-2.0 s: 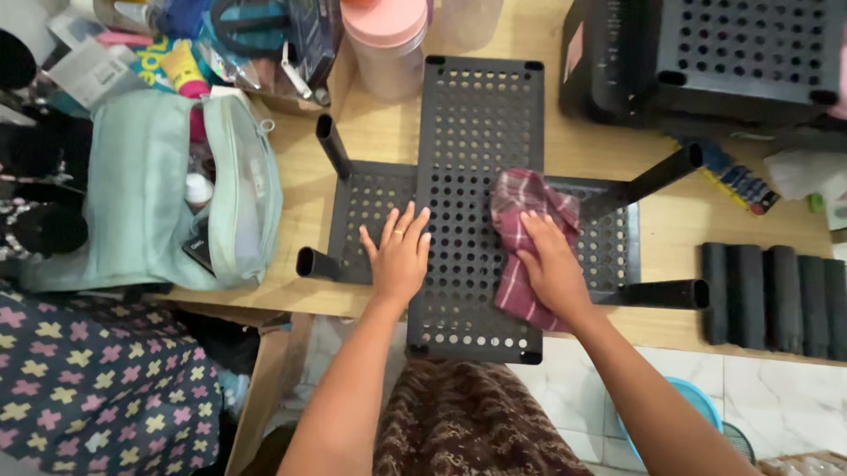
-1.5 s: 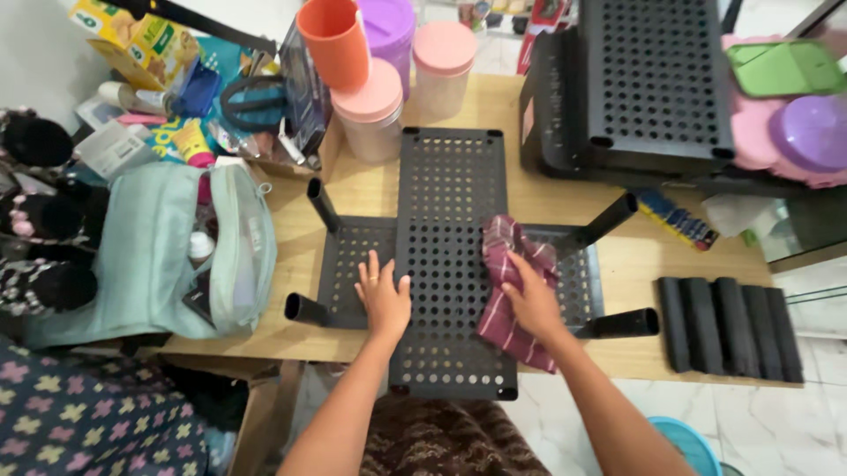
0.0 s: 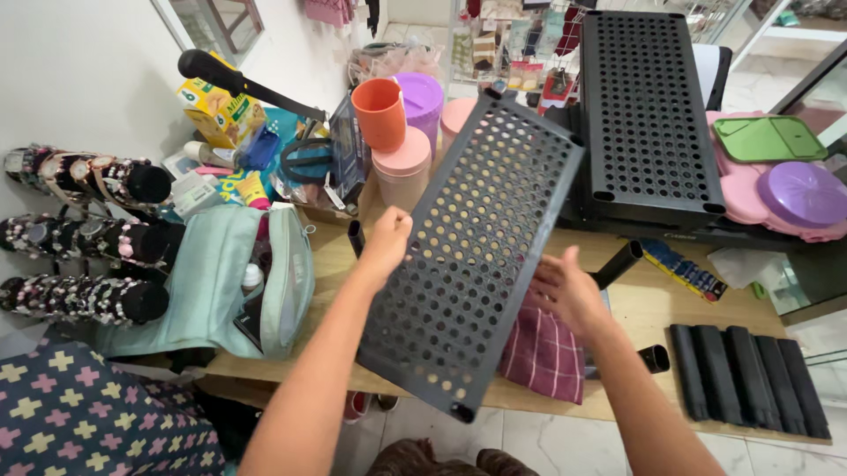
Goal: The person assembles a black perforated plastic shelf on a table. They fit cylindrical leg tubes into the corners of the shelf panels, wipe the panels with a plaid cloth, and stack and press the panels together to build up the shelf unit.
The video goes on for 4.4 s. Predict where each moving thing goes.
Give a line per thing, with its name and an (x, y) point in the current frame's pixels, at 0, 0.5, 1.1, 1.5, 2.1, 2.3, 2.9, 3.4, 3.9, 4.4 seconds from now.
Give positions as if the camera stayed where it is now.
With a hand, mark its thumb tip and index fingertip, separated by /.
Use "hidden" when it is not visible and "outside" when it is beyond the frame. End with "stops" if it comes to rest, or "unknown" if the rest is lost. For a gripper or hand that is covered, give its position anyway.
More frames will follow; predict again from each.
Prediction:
black perforated shelf panel: (470, 251) (478, 249) (506, 221) (514, 243) (518, 272) (515, 277) (509, 280) (510, 293) (495, 298) (487, 297)
left hand: (409, 219)/(413, 225) (402, 194)/(406, 203) (280, 211)/(292, 216) (299, 277)/(313, 275) (316, 283)/(341, 278) (319, 283)/(337, 286) (321, 290)/(323, 283) (340, 287)/(326, 259) (623, 324)/(625, 309) (654, 388)/(678, 341)
right hand: (565, 257)/(538, 258) (526, 260)/(494, 263) (498, 275)/(481, 261) (495, 291)/(479, 276) (504, 313)/(487, 299) (504, 318)/(488, 303) (501, 326)/(487, 312) (517, 355)/(492, 349) (703, 351)/(687, 356) (672, 348)/(643, 348)

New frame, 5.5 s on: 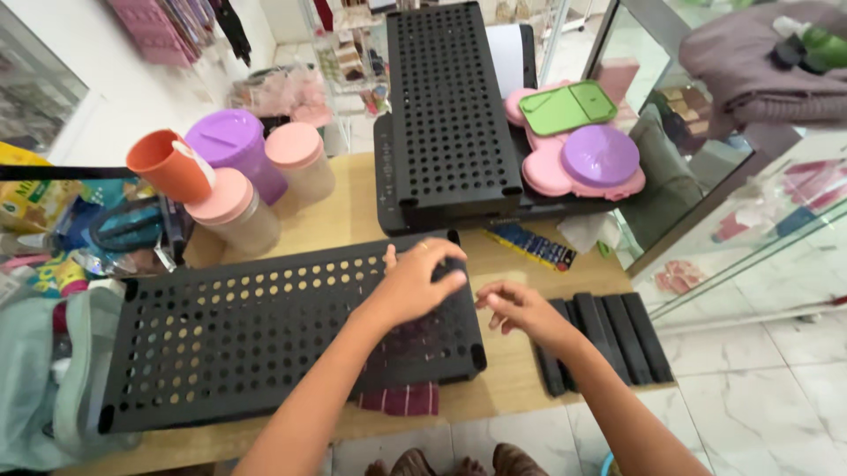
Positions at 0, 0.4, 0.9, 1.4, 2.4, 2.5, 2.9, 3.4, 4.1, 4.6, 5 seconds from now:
black perforated shelf panel: (291, 333) (293, 326) (296, 328) (296, 326) (299, 330) (296, 326) (296, 324) (300, 316) (310, 329) (293, 319) (297, 321)
left hand: (458, 282)/(456, 263) (455, 226)/(442, 234) (447, 231)/(443, 235) (447, 231)/(439, 235) (446, 240)/(440, 243) (444, 241)/(439, 243) (446, 242)/(443, 242) (369, 237)/(353, 223) (136, 284)/(148, 284) (118, 284)/(144, 284) (130, 289)/(148, 283)
right hand: (492, 299)/(481, 298) (469, 229)/(453, 228) (461, 229)/(446, 232) (458, 228)/(444, 235) (468, 221)/(447, 234) (469, 221)/(448, 233) (454, 233)/(448, 230) (442, 235)/(423, 223) (151, 279)/(164, 273) (129, 274)/(151, 280) (142, 280)/(166, 286)

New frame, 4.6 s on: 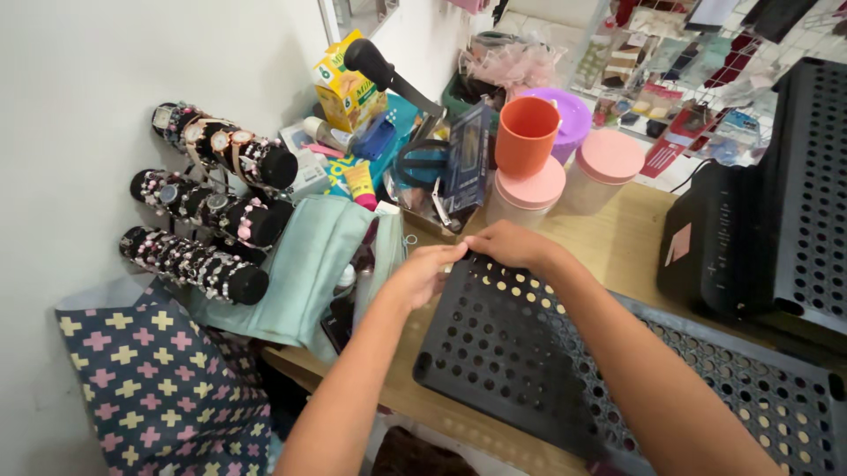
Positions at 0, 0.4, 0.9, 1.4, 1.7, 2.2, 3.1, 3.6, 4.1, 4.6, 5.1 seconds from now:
black perforated shelf panel: (629, 383) (623, 384) (624, 394) (644, 395) (643, 395) (630, 386) (638, 396) (633, 394) (640, 397) (643, 397) (629, 388)
left hand: (462, 247)/(469, 253) (460, 253)/(465, 250) (465, 255)/(467, 253) (475, 271)/(482, 249) (547, 304)/(543, 274) (641, 352)/(628, 298) (525, 328)/(519, 285) (527, 329)/(519, 287) (660, 389)/(653, 339) (659, 390)/(652, 337) (528, 293)/(523, 258)
right hand: (469, 241)/(470, 250) (466, 247)/(470, 257) (469, 249)/(471, 253) (523, 307)/(546, 272) (687, 371)/(716, 333) (758, 395)/(793, 361) (803, 447)/(835, 410) (802, 446)/(836, 411) (666, 388)/(683, 353) (674, 391)/(689, 354) (763, 401)/(783, 368)

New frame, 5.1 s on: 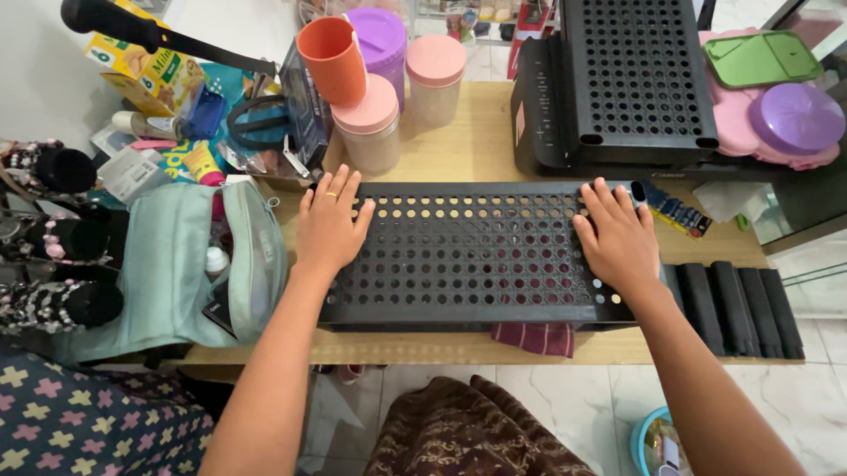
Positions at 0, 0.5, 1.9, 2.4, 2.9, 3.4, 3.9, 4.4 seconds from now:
maroon plaid cloth: (535, 338) (535, 338) (633, 249) (499, 236) (536, 247) (476, 219) (356, 272) (482, 233)
left hand: (368, 205)/(354, 174) (471, 236)/(464, 204) (389, 214)/(375, 186) (308, 215)/(309, 204) (312, 214)/(316, 203) (268, 214)/(317, 208) (256, 210)/(290, 198) (286, 206)/(305, 204)
right hand: (578, 221)/(588, 189) (597, 342)/(571, 336) (628, 254)/(640, 217) (456, 223)/(478, 182) (522, 238)/(524, 212) (424, 218)/(440, 178) (327, 309)/(313, 266) (433, 226)/(455, 188)

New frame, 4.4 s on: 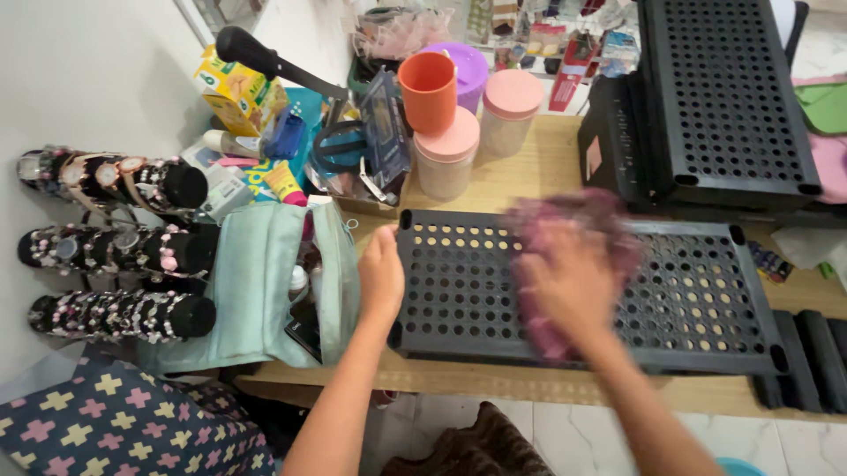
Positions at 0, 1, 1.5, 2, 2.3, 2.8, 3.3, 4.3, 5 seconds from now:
black perforated shelf panel: (582, 291) (563, 300) (575, 293) (567, 290) (564, 289) (573, 291) (572, 297) (563, 275) (563, 275)
maroon plaid cloth: (572, 268) (721, 279) (742, 301) (711, 270) (711, 267) (432, 254) (577, 285) (752, 292) (771, 294)
left hand: (383, 229)/(396, 227) (677, 289)/(677, 253) (682, 286)/(682, 247) (583, 273)/(582, 236) (417, 244)/(411, 214) (387, 246)/(374, 233) (409, 247)/(383, 219) (704, 190)/(690, 190) (652, 135)/(634, 144)
right hand: (528, 259)/(550, 222) (715, 259)/(726, 234) (717, 303)/(735, 267) (698, 250)/(716, 218) (673, 248)/(701, 214) (399, 247)/(406, 205) (550, 295)/(566, 252) (728, 277)/(742, 257) (790, 148)/(779, 150)

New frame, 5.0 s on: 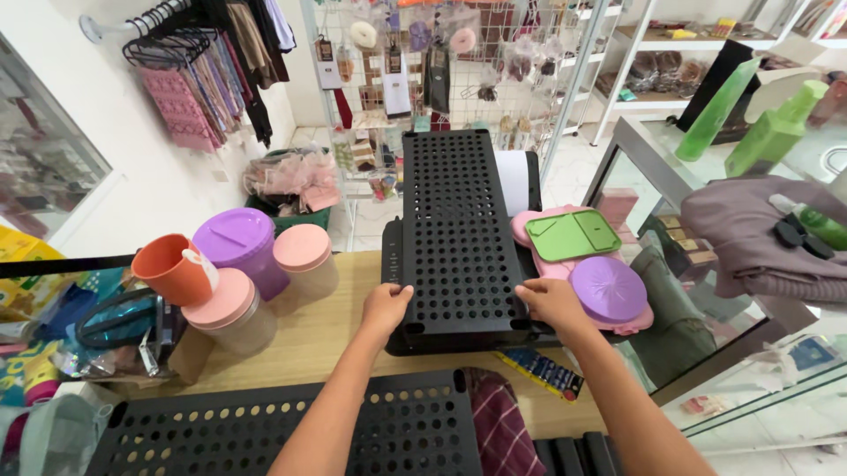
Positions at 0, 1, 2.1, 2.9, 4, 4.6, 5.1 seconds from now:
black leg tube: outside outside outside (577, 461) (499, 365) (474, 373) (473, 375)
left hand: (410, 288)/(404, 295) (413, 294)/(412, 298) (558, 437)/(551, 417) (483, 382)/(481, 371) (455, 409)/(454, 394) stops
right hand: (519, 290)/(521, 288) (515, 297)/(521, 298) outside/(596, 463) (565, 444)/(581, 453) (507, 369)/(510, 336) (467, 393)/(474, 346) (464, 400)/(480, 357)

